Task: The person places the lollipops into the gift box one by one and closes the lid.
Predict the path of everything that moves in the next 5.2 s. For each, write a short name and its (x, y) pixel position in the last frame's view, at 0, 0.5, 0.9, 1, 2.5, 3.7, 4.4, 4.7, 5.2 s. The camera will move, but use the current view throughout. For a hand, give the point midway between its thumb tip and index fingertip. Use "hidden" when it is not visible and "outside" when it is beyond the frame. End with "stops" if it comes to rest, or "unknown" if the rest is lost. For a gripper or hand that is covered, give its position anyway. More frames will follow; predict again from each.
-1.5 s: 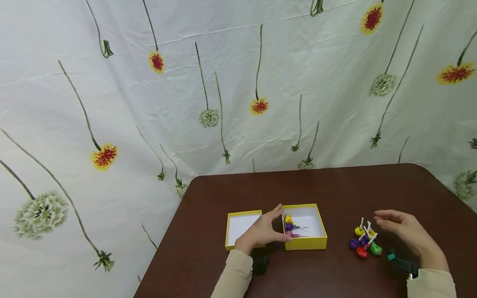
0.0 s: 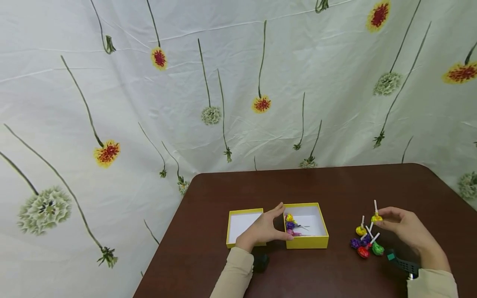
yellow lollipop: (376, 219) (366, 204) (353, 200) (352, 200) (297, 219) (291, 232) stops
right hand: (364, 218) (353, 202) (341, 199) (339, 199) (287, 220) (281, 232) (306, 217) (339, 209) (370, 223)

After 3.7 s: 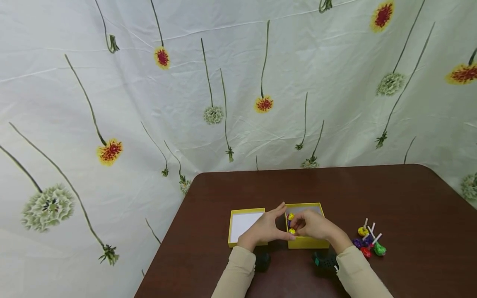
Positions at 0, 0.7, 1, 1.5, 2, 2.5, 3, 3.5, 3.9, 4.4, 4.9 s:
green lollipop: (379, 250) (379, 250) (379, 250) (379, 250) (378, 250) (378, 249) (379, 244) (383, 221) (375, 213) (361, 210) (347, 204)
right hand: (283, 232) (308, 217) (341, 209) (371, 224) (370, 244) (369, 248) (369, 241) (369, 220) (361, 212) (348, 209) (332, 202)

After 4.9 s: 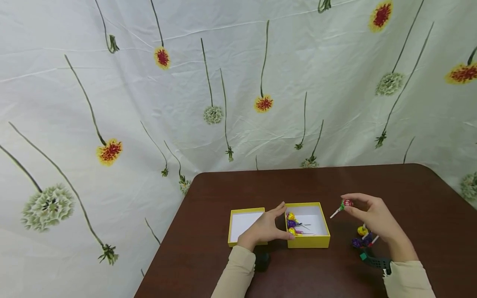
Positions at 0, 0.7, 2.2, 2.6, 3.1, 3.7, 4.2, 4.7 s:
green lollipop: (347, 204) (322, 203) (292, 219) (291, 222) (291, 222) (293, 225) stops
right hand: (332, 201) (310, 204) (279, 219) (280, 224) (281, 223) (299, 203) (354, 190) (359, 213)

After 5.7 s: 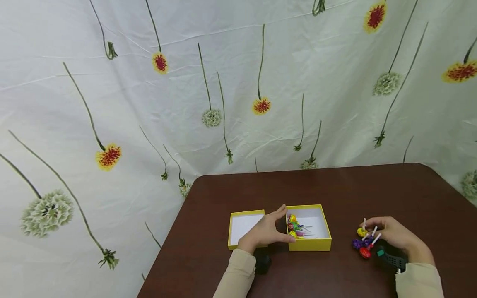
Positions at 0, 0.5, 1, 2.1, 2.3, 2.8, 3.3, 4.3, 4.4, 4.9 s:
yellow lollipop: (362, 232) (363, 226) (366, 205) (350, 193) (344, 194) (328, 197) (309, 203) (291, 216) stops
right hand: (355, 230) (353, 224) (356, 205) (336, 190) (331, 191) (314, 196) (297, 202) (281, 215) stops

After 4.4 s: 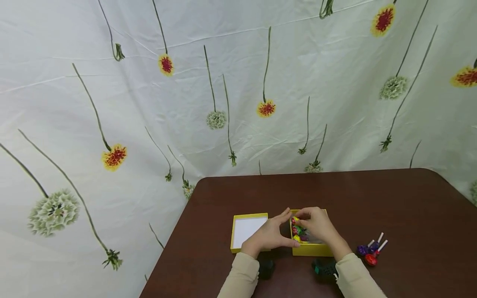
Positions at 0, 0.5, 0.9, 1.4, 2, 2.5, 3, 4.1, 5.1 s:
purple lollipop: (374, 247) (374, 247) (374, 247) (374, 247) (374, 247) (374, 244) (373, 241) (371, 204) (354, 202)
right hand: (285, 220) (286, 221) (297, 214) (353, 202) (364, 240) unknown

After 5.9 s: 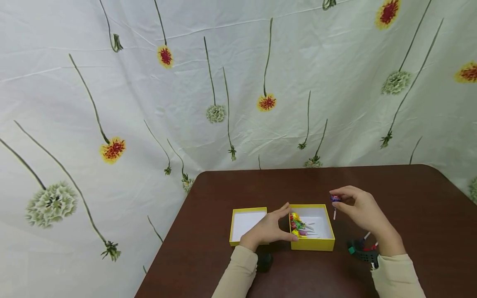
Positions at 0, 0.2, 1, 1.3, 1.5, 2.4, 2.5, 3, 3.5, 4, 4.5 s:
purple lollipop: (336, 199) (329, 200) (306, 224) (304, 227) (302, 229) (304, 232) stops
right hand: (321, 199) (315, 202) (294, 225) (292, 229) (292, 230) (292, 226) (293, 224) (319, 208) (361, 203) (359, 223) (350, 236)

